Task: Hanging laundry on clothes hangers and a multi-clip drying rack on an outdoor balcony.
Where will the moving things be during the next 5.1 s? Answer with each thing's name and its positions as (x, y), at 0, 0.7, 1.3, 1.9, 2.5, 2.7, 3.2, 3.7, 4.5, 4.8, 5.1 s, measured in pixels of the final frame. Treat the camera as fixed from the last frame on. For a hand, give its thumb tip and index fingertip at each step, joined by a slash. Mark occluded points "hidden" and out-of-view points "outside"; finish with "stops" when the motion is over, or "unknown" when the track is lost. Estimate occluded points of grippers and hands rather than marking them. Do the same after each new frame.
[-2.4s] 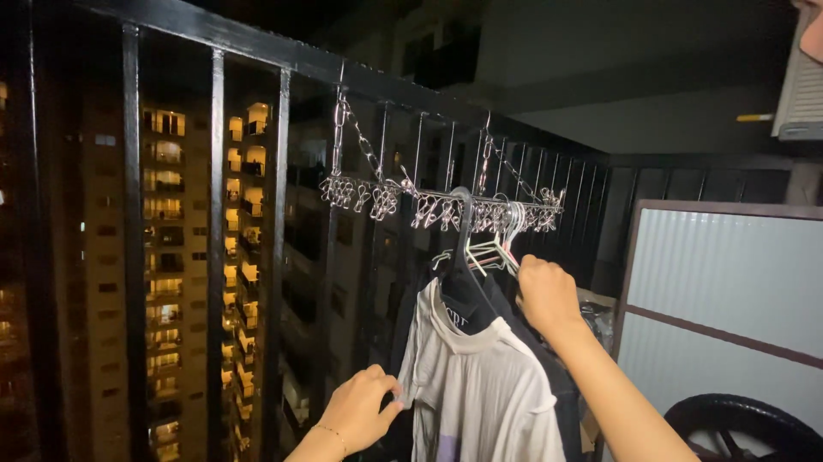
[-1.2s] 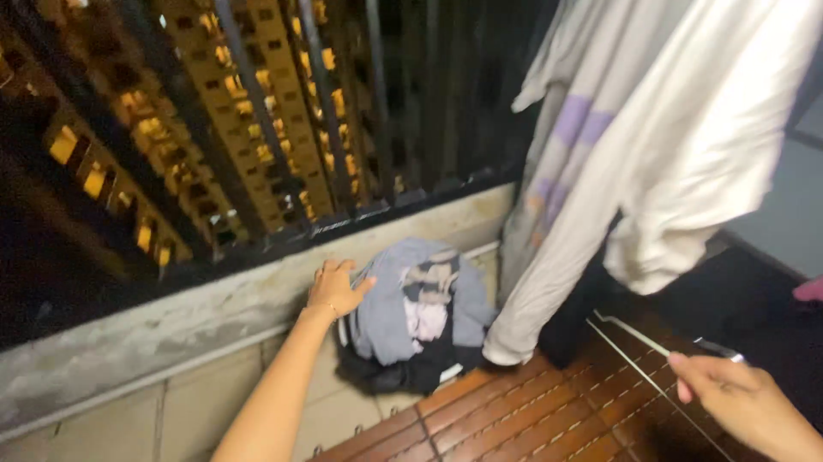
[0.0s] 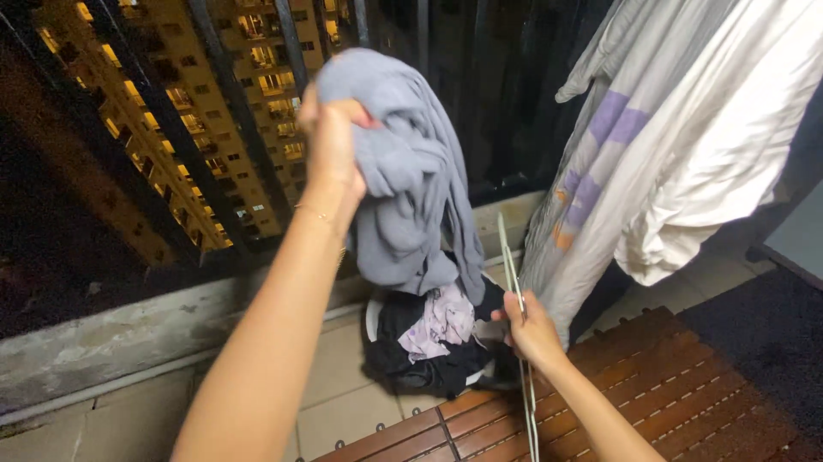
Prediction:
pale green wire hanger: (522, 334) (547, 350) (519, 334) (553, 231) (564, 360) (570, 378) (487, 310) (530, 280) (544, 197) (626, 31) hidden
blue-gray pants: (405, 173) (451, 298) (453, 293) (466, 285) (445, 304) (450, 302) (453, 265) (483, 257) (466, 238) (512, 138) outside
left hand: (366, 117)/(358, 75) (446, 272)/(417, 252) (444, 239)/(463, 236) (365, 277)/(375, 244) (433, 272)/(412, 282) (434, 246)/(415, 260) (450, 311)/(432, 291) (451, 341)/(442, 327) (459, 253)/(404, 181) (353, 31)/(349, 13) unknown
right hand: (506, 295)/(504, 307) (527, 298)/(530, 311) (473, 315)/(494, 295) (562, 257)/(573, 250) (596, 340)/(576, 354) (597, 350)/(576, 370) (517, 248)/(504, 251) (586, 224)/(569, 224) (541, 130)/(521, 154) outside unknown

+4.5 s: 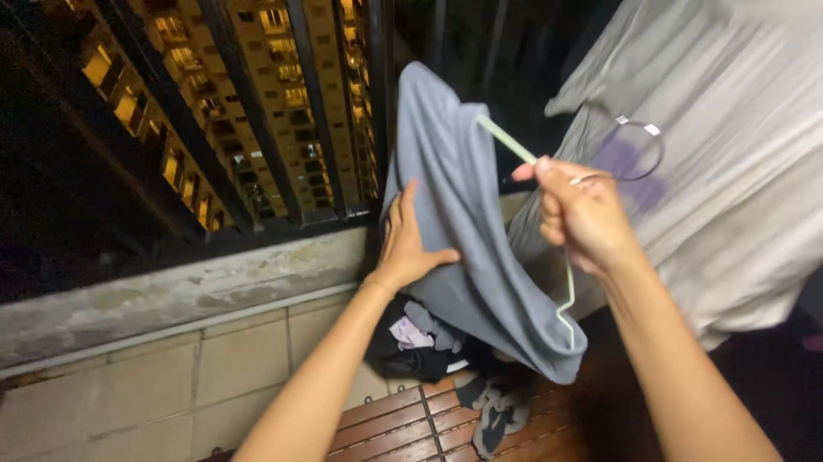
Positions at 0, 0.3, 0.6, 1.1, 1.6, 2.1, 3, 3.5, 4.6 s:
pale green wire hanger: (540, 212) (628, 100) hidden hidden hidden hidden hidden hidden hidden
blue-gray pants: (463, 237) (505, 202) (770, 69) hidden hidden hidden hidden hidden hidden
left hand: (455, 254)/(409, 181) (374, 57)/(371, 38) unknown
right hand: (543, 163)/(522, 181) outside unknown

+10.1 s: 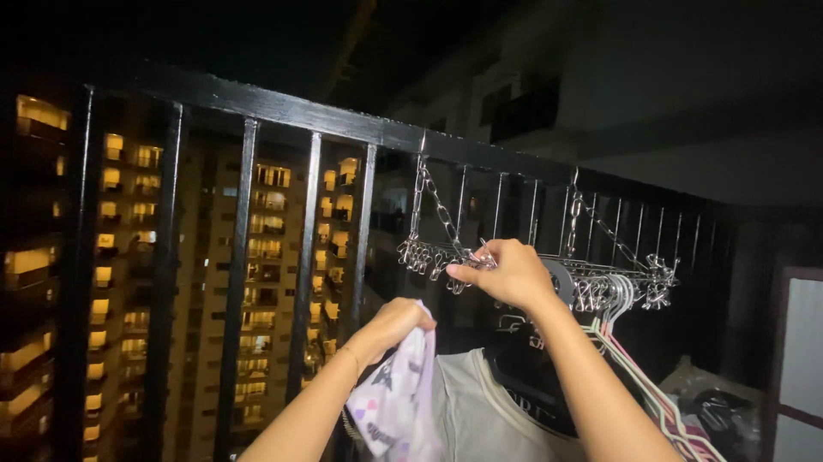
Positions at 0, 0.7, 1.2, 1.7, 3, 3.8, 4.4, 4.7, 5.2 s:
lilac cartoon-print garment: (399, 398) (445, 383) (425, 392) (456, 387) (432, 392) stops
left hand: (428, 324)/(427, 332) (451, 277)/(444, 281) (438, 285)/(439, 301) (446, 271)/(450, 281) (442, 344)/(424, 327) outside outside outside (396, 425)/(392, 442)
right hand: (450, 273)/(476, 264) (454, 276)/(466, 273) (453, 264)/(470, 273) (456, 260)/(473, 267) (516, 415)/(518, 407) outside outside outside (389, 388)/(388, 375)

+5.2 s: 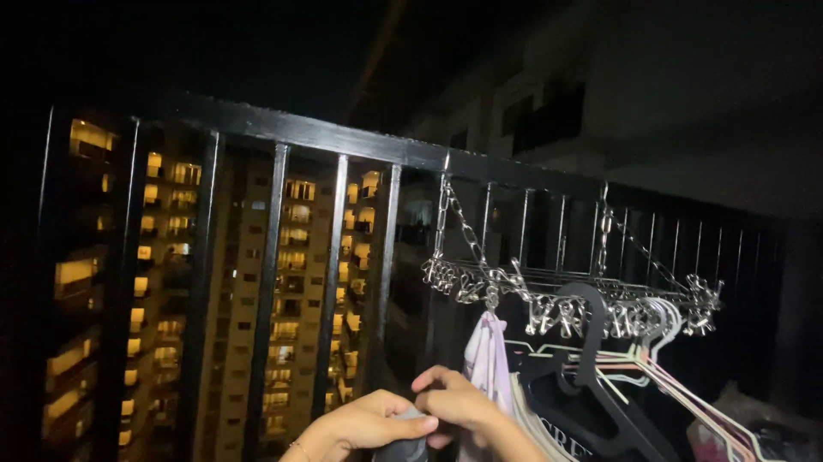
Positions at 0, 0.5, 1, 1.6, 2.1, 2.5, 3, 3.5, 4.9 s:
small two-tone gray garment: (405, 443) (404, 412) (435, 385) (450, 370) (442, 383) (444, 382) (436, 389) (441, 384) outside
left hand: (432, 423)/(428, 439) (446, 331)/(428, 346) (467, 302)/(454, 298) (477, 283)/(473, 281) (472, 277)/(480, 279) (468, 303)/(477, 291) (470, 304)/(477, 295) (469, 297)/(473, 286) outside
right hand: (423, 391)/(422, 379) (482, 291)/(504, 243) (473, 269)/(501, 257) (479, 278)/(497, 270) (477, 269)/(489, 269) (476, 262)/(491, 274) (485, 269)/(490, 276) (488, 270)/(487, 274) outside

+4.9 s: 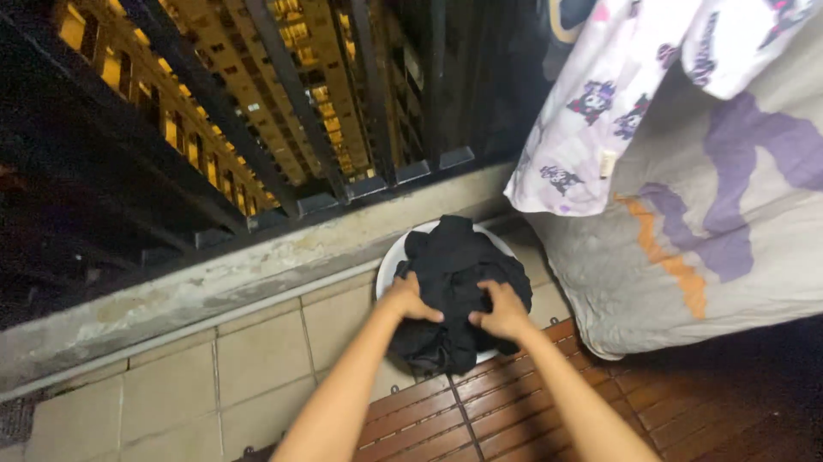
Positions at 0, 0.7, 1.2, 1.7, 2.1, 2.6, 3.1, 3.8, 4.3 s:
black shorts: (453, 282) (460, 275) (465, 256) (520, 277) (471, 262) (469, 287) (479, 259) (653, 289) hidden
left hand: (441, 318)/(422, 278) (447, 255)/(438, 245) (407, 233)/(426, 227) (516, 340)/(509, 299) (394, 241)/(389, 231) (414, 251)/(406, 251) (471, 211)/(466, 192) (494, 120)/(456, 24) unknown
right hand: (474, 316)/(480, 282) (469, 314)/(492, 271) (517, 257)/(512, 241) (573, 223)/(532, 215) (565, 217)/(547, 221) (536, 239)/(525, 231) (468, 319)/(518, 271) outside unknown

